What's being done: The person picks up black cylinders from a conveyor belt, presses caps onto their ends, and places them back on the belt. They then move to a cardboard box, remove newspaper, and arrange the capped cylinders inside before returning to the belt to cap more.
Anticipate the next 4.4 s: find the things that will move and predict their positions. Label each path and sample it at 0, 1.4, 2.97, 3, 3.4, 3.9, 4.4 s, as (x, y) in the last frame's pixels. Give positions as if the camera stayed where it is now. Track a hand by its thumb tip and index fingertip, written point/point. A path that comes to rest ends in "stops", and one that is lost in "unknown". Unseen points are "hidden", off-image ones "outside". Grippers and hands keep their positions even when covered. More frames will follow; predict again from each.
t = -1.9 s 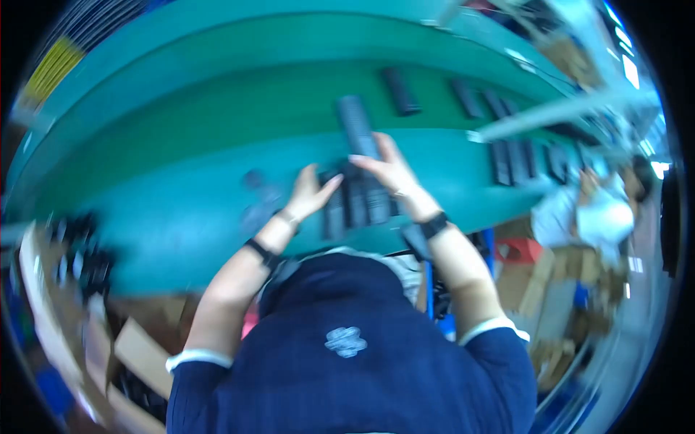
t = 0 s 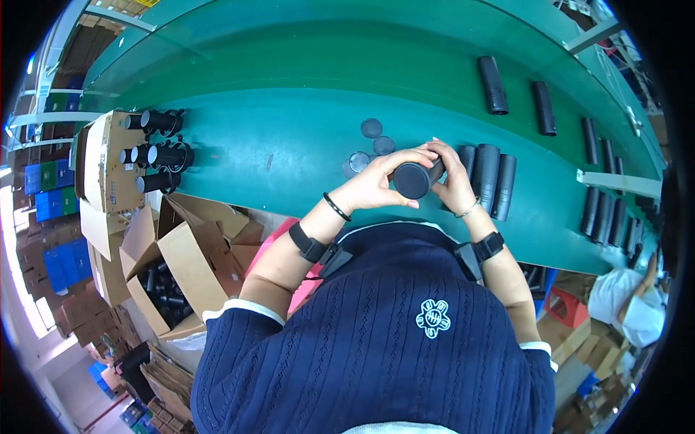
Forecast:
black cylinder: (417, 177) (461, 174) (407, 175) (407, 174) (402, 110) (410, 53) (410, 53)
black cylinder: (465, 165) (465, 165) (465, 165) (465, 165) (465, 165) (465, 165) (436, 169)
left hand: (419, 213)/(433, 166) (453, 186)/(456, 159) (421, 172)/(422, 157) (421, 171)/(422, 157) (368, 104)/(377, 105) (372, 137)/(378, 136) (447, 182)/(449, 155)
right hand: (427, 181)/(428, 149) (455, 194)/(468, 152) (427, 163)/(419, 152) (426, 163)/(419, 151) (407, 146)/(424, 104) (445, 98)/(455, 81) (456, 180)/(460, 158)

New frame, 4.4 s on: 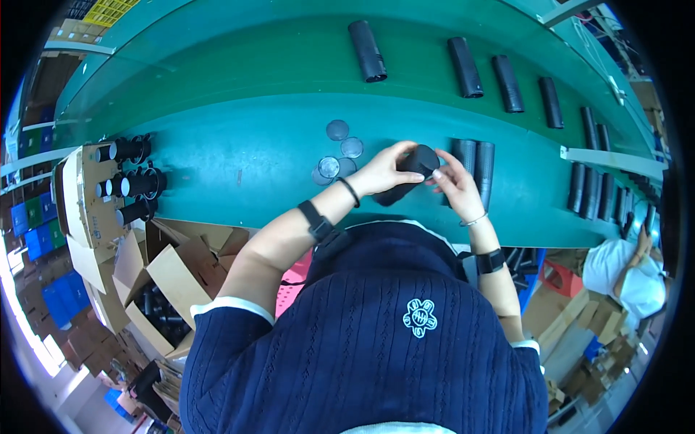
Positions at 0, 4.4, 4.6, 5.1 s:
black cylinder: (407, 175) (358, 48) stops
black cylinder: (463, 161) (461, 176) (461, 174) (416, 199)
left hand: (422, 180)/(422, 150) (478, 163)/(461, 137) (472, 171)/(462, 142) (417, 214)/(418, 175)
right hand: (432, 176)/(434, 152) (619, 340)/(631, 323) (594, 305)/(602, 294) (432, 185)/(428, 174)

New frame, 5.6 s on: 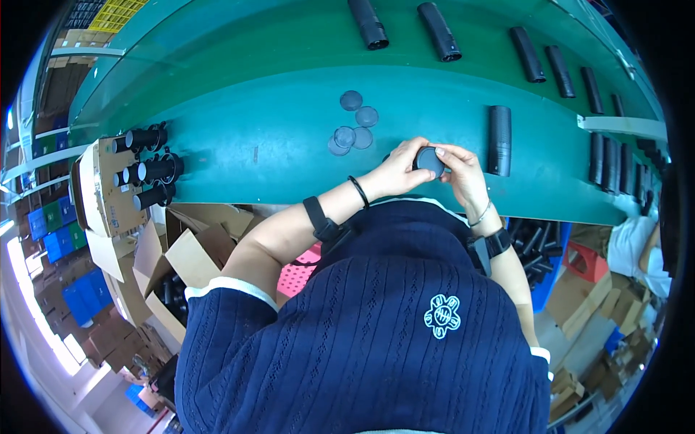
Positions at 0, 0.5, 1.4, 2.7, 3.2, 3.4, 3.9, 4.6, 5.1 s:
black cylinder: (426, 163) (396, 127) (306, 37) (318, 30) stops
black cylinder: (500, 140) (500, 140) (472, 126) (391, 149) (397, 150) (388, 149) (384, 151) (323, 74) (273, 34)
left hand: (433, 177)/(429, 143) (409, 171)/(422, 143) (316, 49)/(296, 34) (417, 172)/(416, 136) (418, 170)/(412, 136) (412, 143)/(407, 128) (401, 139)/(406, 128) (341, 70)/(332, 69) (278, 39)/(255, 28)
right hand: (440, 150)/(431, 145) (431, 160)/(427, 134) (466, 149)/(478, 124) (429, 155)/(423, 135) (423, 152)/(416, 135) (419, 139)/(414, 125) (411, 141)/(404, 124) (390, 147)/(393, 108) (437, 315)/(431, 315)

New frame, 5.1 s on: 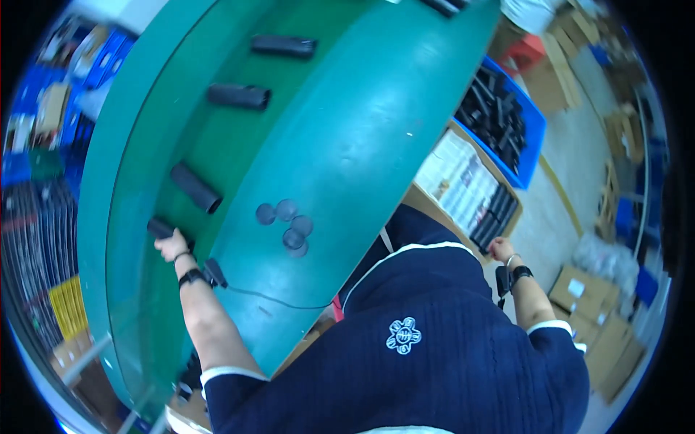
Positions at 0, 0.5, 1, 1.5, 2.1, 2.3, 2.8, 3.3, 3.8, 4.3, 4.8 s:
black cylinder: (169, 233) (186, 199) stops
bunch of black cylinders: (492, 220) (492, 220) (492, 220) (486, 235) (504, 211) (503, 208) (500, 205) (495, 218) (499, 216) (370, 178) (325, 169)
left hand: (176, 228)/(156, 240) (358, 181)/(356, 176) (477, 221)/(474, 222) (482, 229)/(477, 222) (504, 206)/(499, 208) (503, 200)/(498, 196) (499, 194)/(492, 197) (492, 212)/(488, 212) (496, 218)/(488, 208) (340, 194)/(350, 185) (306, 195)/(312, 186)
right hand: (493, 244)/(489, 249) (470, 254)/(466, 257) (479, 259)/(480, 257) (481, 246)/(481, 243) (503, 217)/(507, 212) (506, 217)/(517, 213) (514, 217)/(506, 211) (504, 239)/(492, 226) (525, 226)/(495, 212) (410, 150)/(387, 158) (349, 127)/(332, 125)

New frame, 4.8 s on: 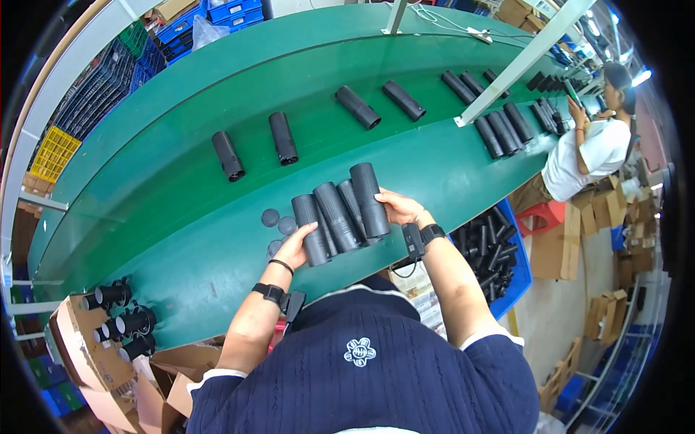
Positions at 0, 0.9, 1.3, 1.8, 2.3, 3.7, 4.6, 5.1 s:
black cylinder: (369, 201) (380, 194) (369, 197) (293, 241) (279, 276) (271, 277) (266, 262) (215, 175)
black cylinder: (311, 230) (304, 238) (299, 241) (294, 255) stops
left hand: (316, 223)/(322, 221) (311, 237)/(282, 223) (304, 233)/(279, 218) (289, 234)/(278, 212) (266, 265)/(269, 248) (278, 278)/(270, 262) (286, 275)/(254, 246) (228, 174)/(200, 171)
right hand: (375, 195)/(363, 188) (380, 208)/(382, 174) (372, 216)/(374, 180) (310, 223)/(297, 205) (276, 253)/(266, 249) (277, 273)/(262, 264) (278, 268)/(255, 240) (329, 227)/(341, 186)

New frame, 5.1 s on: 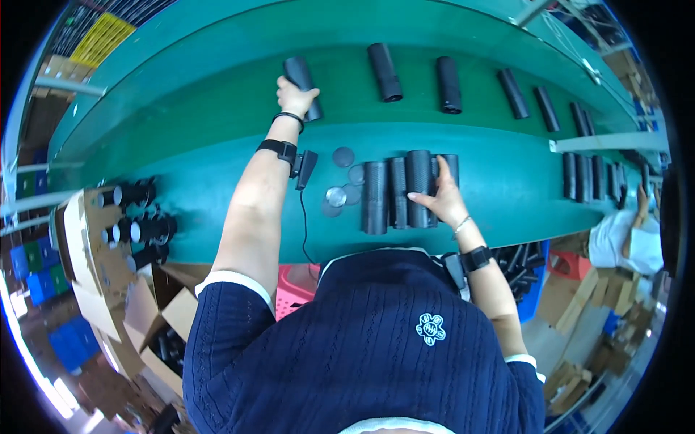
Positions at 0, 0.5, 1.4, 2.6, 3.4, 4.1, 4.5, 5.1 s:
black cylinder: (303, 88) (300, 86) (300, 86) (379, 98) (382, 88) stops
black cylinder: (419, 188) (387, 182) (319, 243) (296, 85) (316, 87) stops
black cylinder: (375, 197) (375, 197) (375, 197) (375, 197) (375, 201) (371, 223) (375, 223) (328, 154)
left hand: (318, 92)/(285, 78) (390, 209)/(391, 152) (339, 239)/(330, 209) (312, 112)/(290, 91) (390, 189)/(375, 167) (375, 203)/(379, 188) (388, 218)/(381, 191) (341, 154)/(332, 143)
right hand: (417, 194)/(444, 158) (396, 204)/(396, 156) (341, 221)/(339, 213) (382, 112)/(385, 89) (408, 160)/(402, 156) (386, 201)/(375, 186) (390, 206)/(377, 187) (378, 200)/(381, 165)

